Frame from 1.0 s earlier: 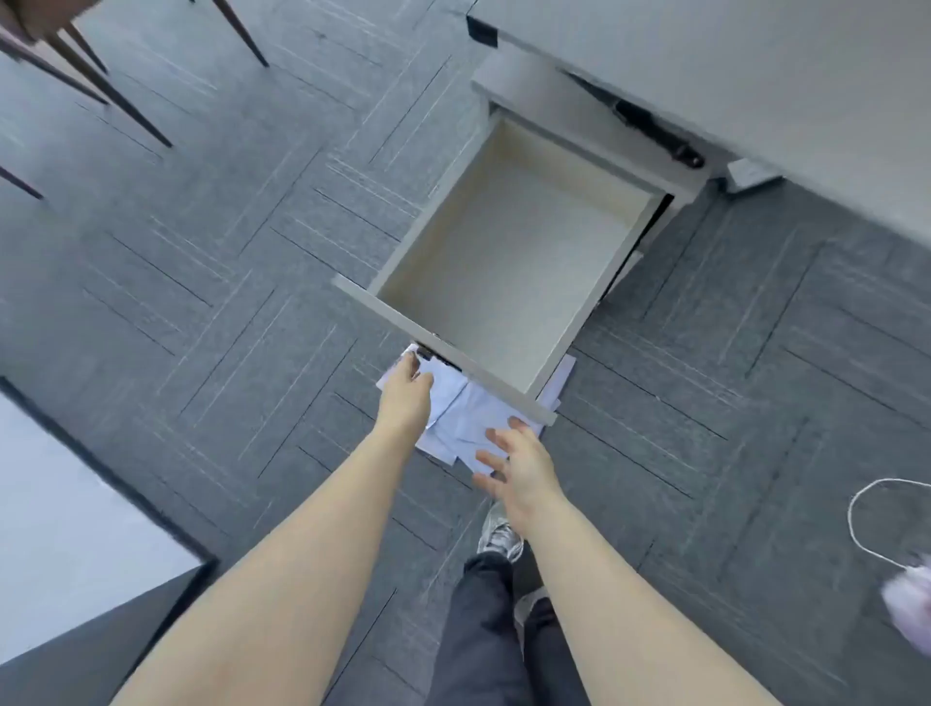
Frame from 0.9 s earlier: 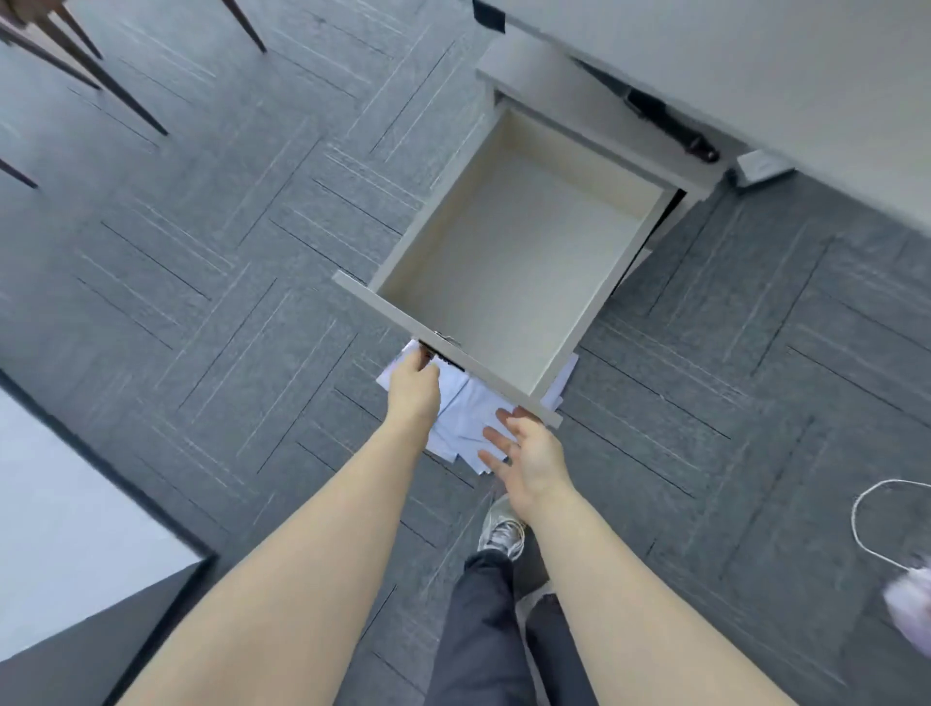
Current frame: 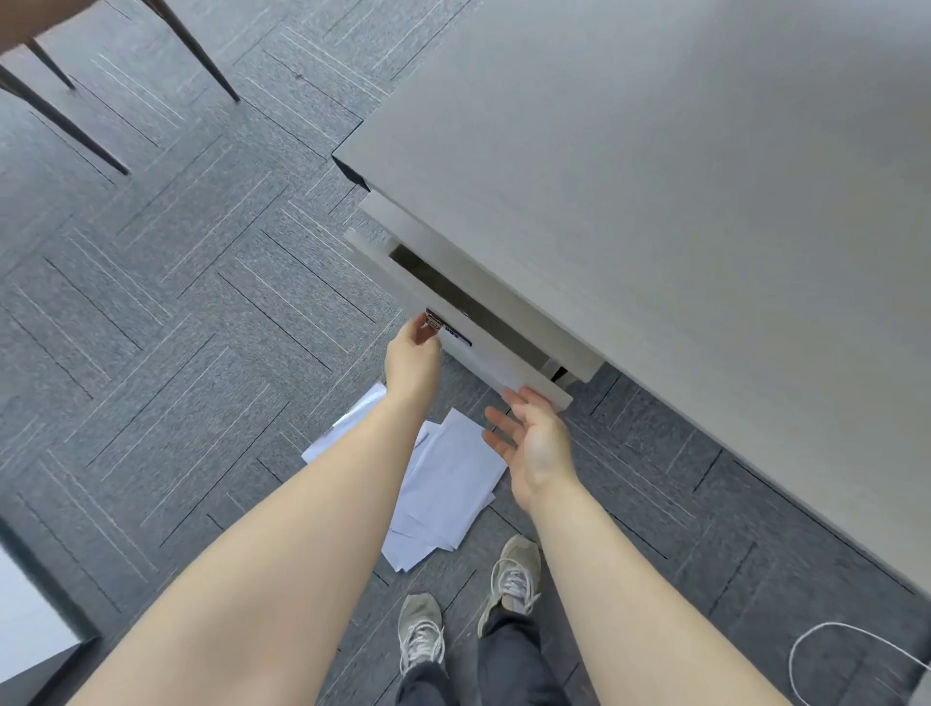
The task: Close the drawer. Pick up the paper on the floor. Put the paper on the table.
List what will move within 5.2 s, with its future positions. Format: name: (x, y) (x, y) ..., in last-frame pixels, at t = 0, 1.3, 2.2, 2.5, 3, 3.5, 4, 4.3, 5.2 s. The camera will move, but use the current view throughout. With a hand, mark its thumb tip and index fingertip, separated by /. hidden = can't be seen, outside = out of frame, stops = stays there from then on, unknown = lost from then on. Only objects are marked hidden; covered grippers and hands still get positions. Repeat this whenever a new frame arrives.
grey drawer with black lock: (458, 323) (478, 316) (478, 316) (478, 316) (478, 316) (478, 316) (478, 316) hidden hidden
stack of white paper sheets: (433, 480) (433, 480) (419, 474) (417, 476) (401, 467) (400, 468) (342, 385) (339, 199) (760, 175)
left hand: (430, 345)/(427, 313) (413, 342)/(401, 334) (345, 451)/(326, 435) (336, 452)/(329, 449) (357, 466)/(345, 441) (356, 479)/(353, 474) (267, 453)/(263, 445) (81, 315)/(103, 302) (826, 56)/(785, 50)
right hand: (517, 406)/(518, 385) (503, 388)/(515, 368) (448, 506)/(479, 526) (444, 513)/(463, 521) (431, 505)/(422, 518) (395, 503)/(409, 506) (344, 475)/(334, 489) (249, 385)/(231, 381) outside

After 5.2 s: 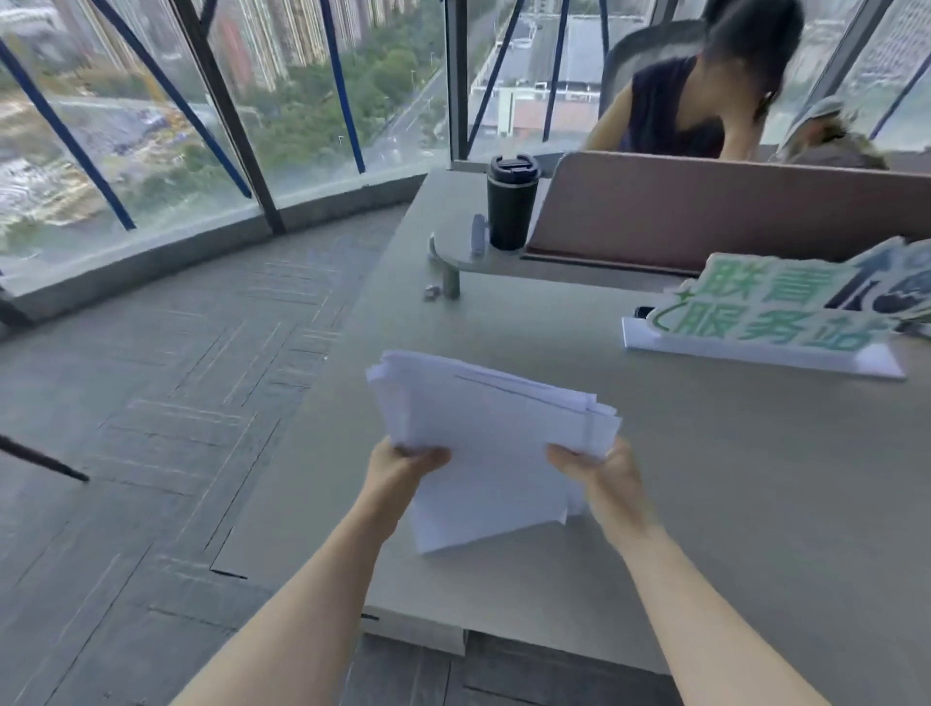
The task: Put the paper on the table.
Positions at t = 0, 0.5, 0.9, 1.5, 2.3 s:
stack of white paper sheets: (492, 448) (484, 345) (493, 360) (497, 373) (399, 378)
left hand: (452, 461)/(443, 445) (445, 340)/(425, 333) (398, 352)/(402, 329) (429, 387)/(426, 372) (341, 368)/(336, 369)
right hand: (545, 450)/(547, 433) (579, 350)/(603, 352) (589, 375)/(585, 369) (554, 415)/(550, 401) (467, 390)/(473, 395)

